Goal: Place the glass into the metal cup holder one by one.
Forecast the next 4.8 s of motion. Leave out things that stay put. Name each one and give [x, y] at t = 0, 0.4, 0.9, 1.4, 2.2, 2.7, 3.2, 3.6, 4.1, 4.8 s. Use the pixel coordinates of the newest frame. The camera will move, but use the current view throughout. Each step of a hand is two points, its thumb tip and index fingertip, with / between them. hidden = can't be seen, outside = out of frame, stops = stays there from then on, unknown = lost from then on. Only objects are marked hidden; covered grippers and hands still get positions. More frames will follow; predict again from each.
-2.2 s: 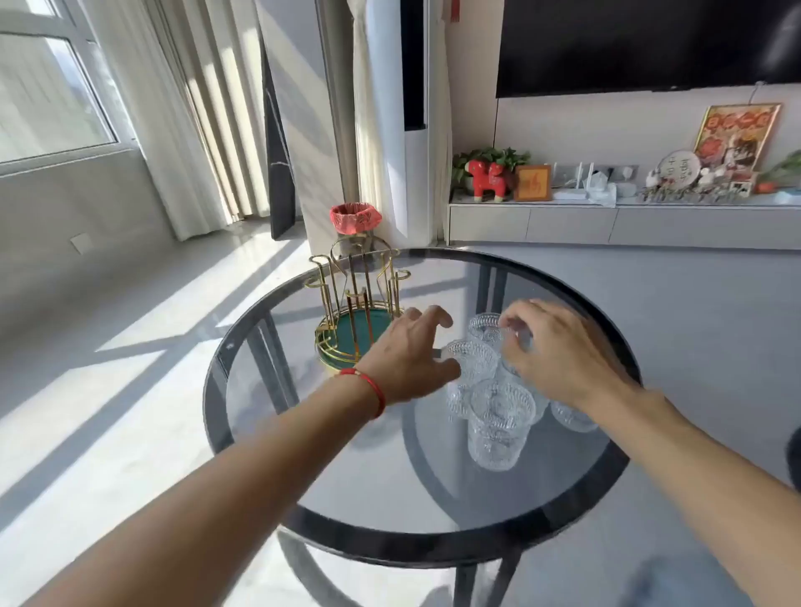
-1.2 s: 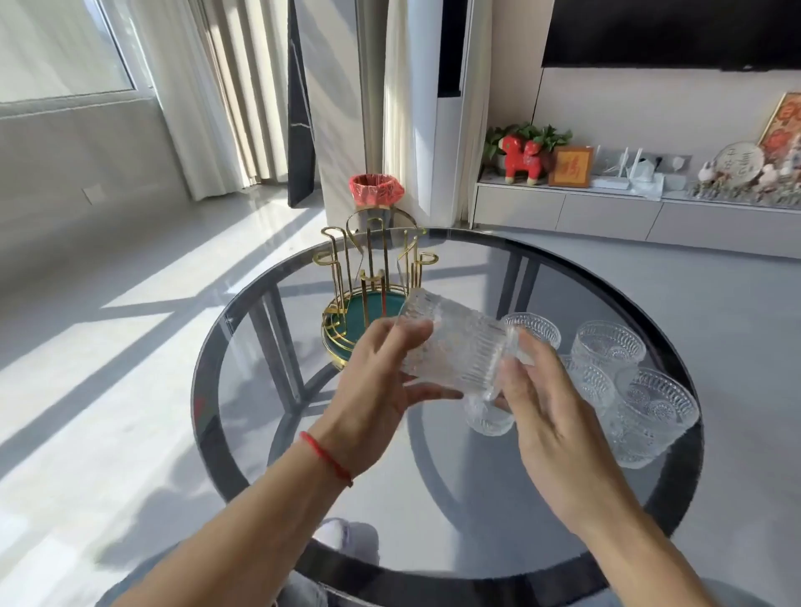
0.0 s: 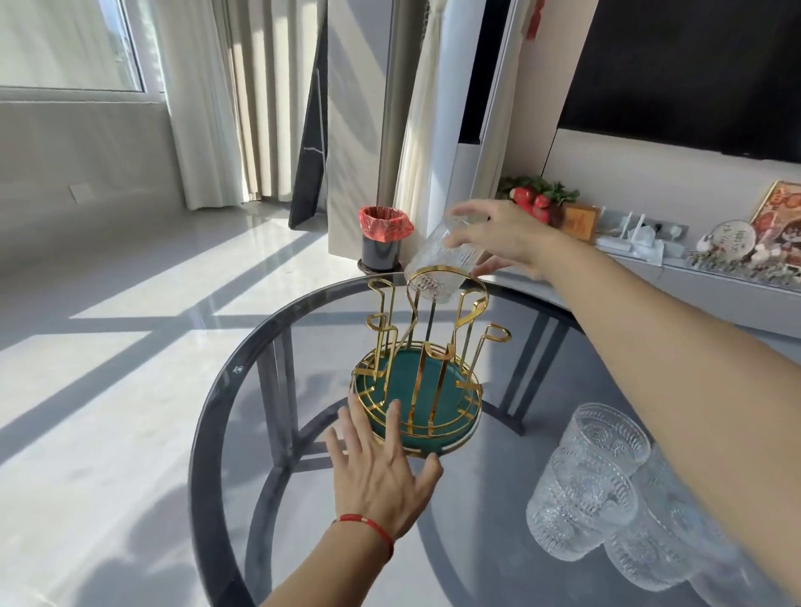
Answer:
clear ribbed glass: [444, 260] [427, 305] stops
clear ribbed glass: [578, 507] [578, 507] [578, 507] [578, 507] [543, 478] [529, 433] [438, 212] [375, 247] [381, 292] [377, 314]
left hand: [434, 447]/[393, 397] [436, 448]/[391, 396] [437, 456]/[393, 402] [540, 524]/[508, 455] [588, 478]/[514, 418] [456, 392]/[482, 413] [426, 458]/[425, 405] [427, 471]/[423, 405] [426, 475]/[423, 407] [422, 466]/[413, 415]
right hand: [444, 244]/[443, 213] [429, 303]/[414, 272] [444, 272]/[439, 261] [594, 366]/[573, 358] [608, 468]/[597, 449] [564, 458]/[575, 402] [449, 185]/[476, 149] [355, 213]/[380, 186] [352, 278]/[367, 239] [376, 286]/[380, 263]

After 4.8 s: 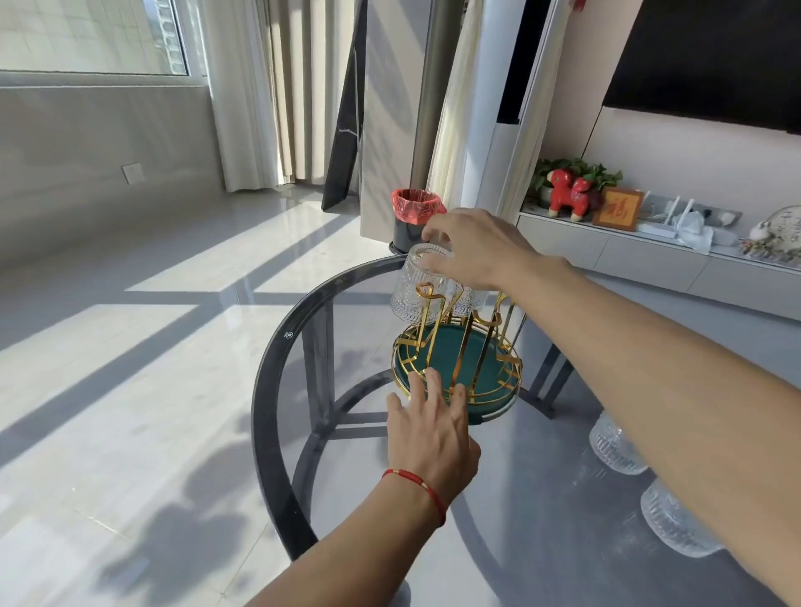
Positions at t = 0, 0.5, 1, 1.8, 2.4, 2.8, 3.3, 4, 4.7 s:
clear ribbed glass: [681, 518] [681, 518] [681, 518] [616, 449] [629, 399] [609, 251] [531, 266] [514, 292] [516, 289]
left hand: [463, 428]/[454, 381] [555, 455]/[551, 417] [732, 546]/[684, 445] [651, 446]/[581, 415] [518, 447]/[509, 412] [498, 450]/[491, 395] [493, 450]/[485, 401] [489, 452]/[484, 404] [639, 468]/[612, 391]
right hand: [424, 255]/[426, 234] [624, 465]/[602, 450] outside/[796, 481] [682, 464]/[670, 438] [637, 418]/[675, 364] [619, 240]/[663, 209] [534, 263]/[550, 222] [526, 302]/[514, 245] [759, 440]/[734, 427]

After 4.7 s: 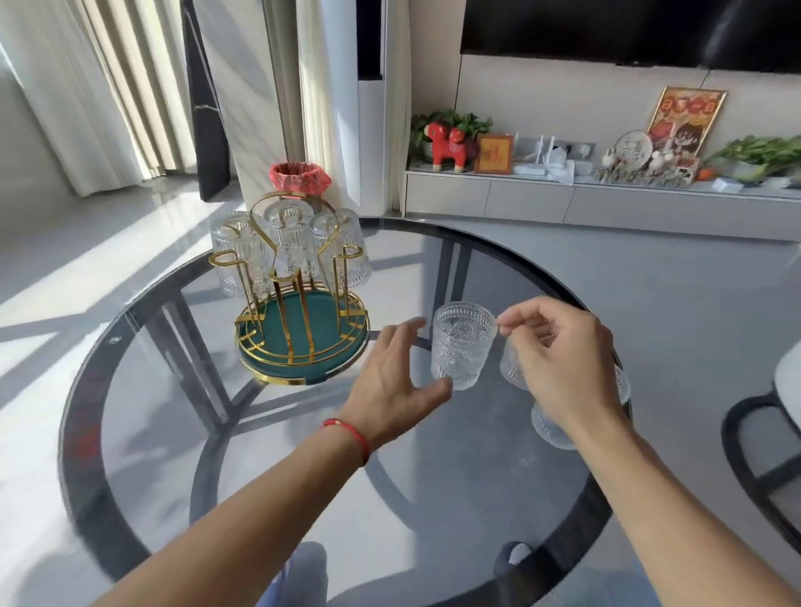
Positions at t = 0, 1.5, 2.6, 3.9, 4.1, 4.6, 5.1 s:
clear ribbed glass: [461, 344] [365, 284] [234, 293] stops
clear ribbed glass: [563, 419] [563, 419] [563, 419] [578, 398] [579, 401] [445, 394] [374, 317]
left hand: [449, 382]/[425, 320] [326, 403]/[328, 348] [324, 406]/[323, 356] [430, 416]/[432, 381] [446, 433]/[448, 394] [481, 407]/[442, 341] [346, 304]/[358, 331]
right hand: [524, 333]/[500, 326] [377, 258]/[386, 246] [195, 277]/[230, 236] [545, 396]/[612, 354] [543, 405]/[579, 381] [420, 447]/[447, 353] [391, 303]/[424, 281]

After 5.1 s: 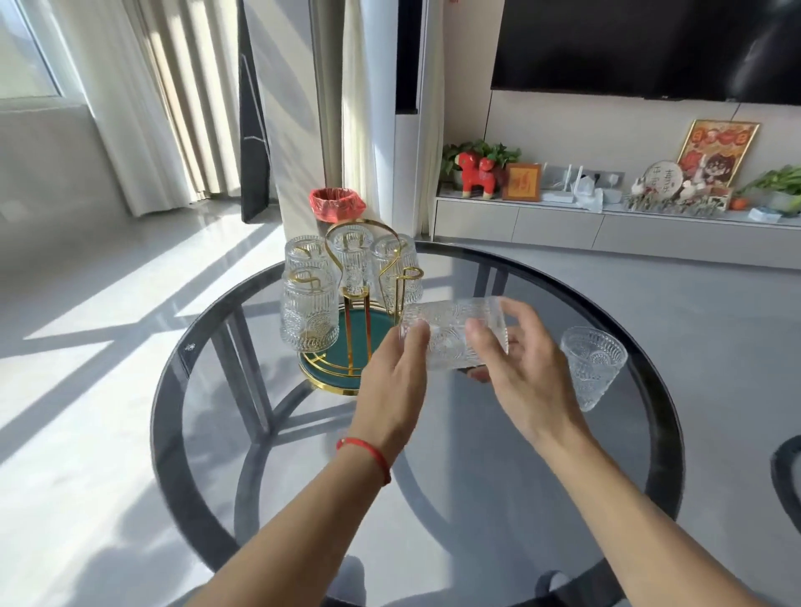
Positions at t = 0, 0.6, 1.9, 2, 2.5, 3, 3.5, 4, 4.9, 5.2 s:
clear ribbed glass: [456, 333] [409, 273] [409, 309] stops
clear ribbed glass: [589, 367] [589, 367] [589, 367] [587, 368] [532, 370] [443, 366] [401, 296] [364, 278] [359, 322] [360, 324]
left hand: [423, 322]/[428, 346] [415, 421]/[404, 374] [474, 401]/[481, 373] [478, 406]/[486, 378] [507, 409]/[481, 359] [428, 364]/[432, 342] [377, 391]/[388, 367] [389, 439]/[391, 398] [396, 427]/[390, 406] [421, 441]/[396, 400]
right hand: [467, 322]/[489, 303] [398, 273]/[422, 230] [566, 361]/[612, 313] [568, 362]/[640, 325] [515, 404]/[531, 342] [471, 356]/[458, 342] [404, 300]/[424, 246] [351, 269]/[374, 221] [332, 319]/[352, 282] [409, 286]/[413, 265]

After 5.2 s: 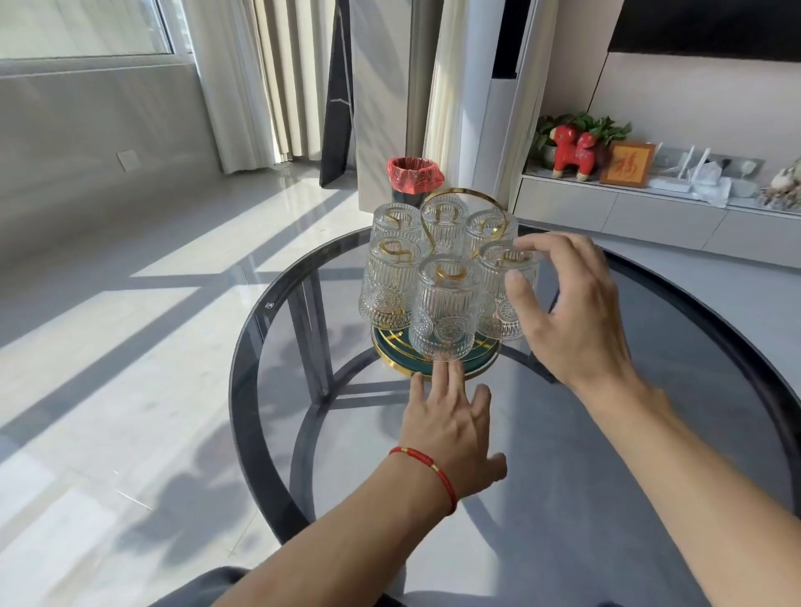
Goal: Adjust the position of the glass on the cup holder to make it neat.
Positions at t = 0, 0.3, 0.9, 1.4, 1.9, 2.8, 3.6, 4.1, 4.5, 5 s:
left hand: [496, 445]/[471, 394] [484, 419]/[475, 372] [474, 413]/[469, 376] stops
right hand: [513, 272]/[520, 247] [509, 286]/[532, 242] [509, 273]/[534, 237] [509, 281]/[513, 249] [519, 279]/[518, 255] [536, 209]/[514, 213] [495, 211]/[495, 215] [499, 203]/[503, 209] [522, 208]/[494, 215] [525, 208]/[492, 213]

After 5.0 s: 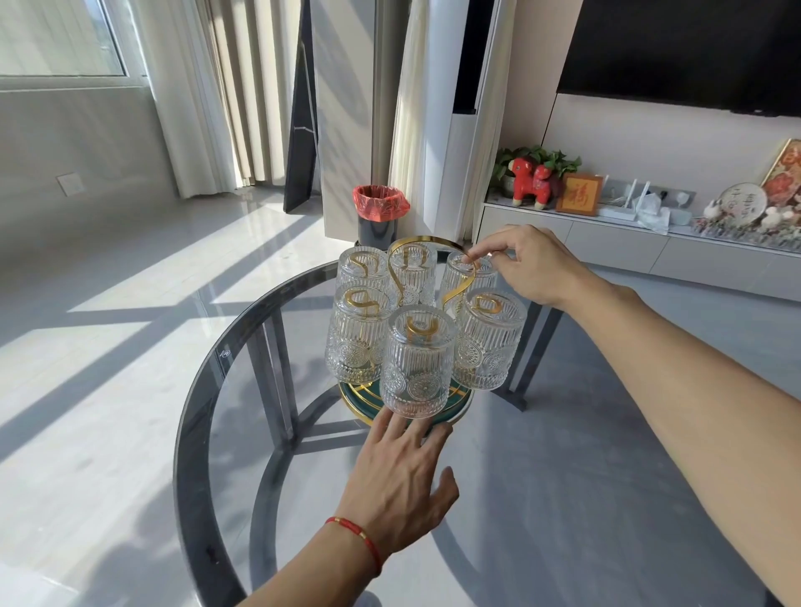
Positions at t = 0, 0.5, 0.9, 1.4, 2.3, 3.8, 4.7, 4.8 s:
clear ribbed glass: [412, 272] [412, 272] [413, 271] [412, 270] [411, 268] [396, 275] stops
clear ribbed glass: [468, 277] [438, 278] stops
right hand: [494, 252]/[461, 257] [439, 210]/[421, 239] [411, 186]/[398, 256] [407, 188]/[394, 247] [403, 194]/[402, 214] [359, 240]/[369, 256] [387, 233]/[367, 243] [405, 239]/[381, 247]

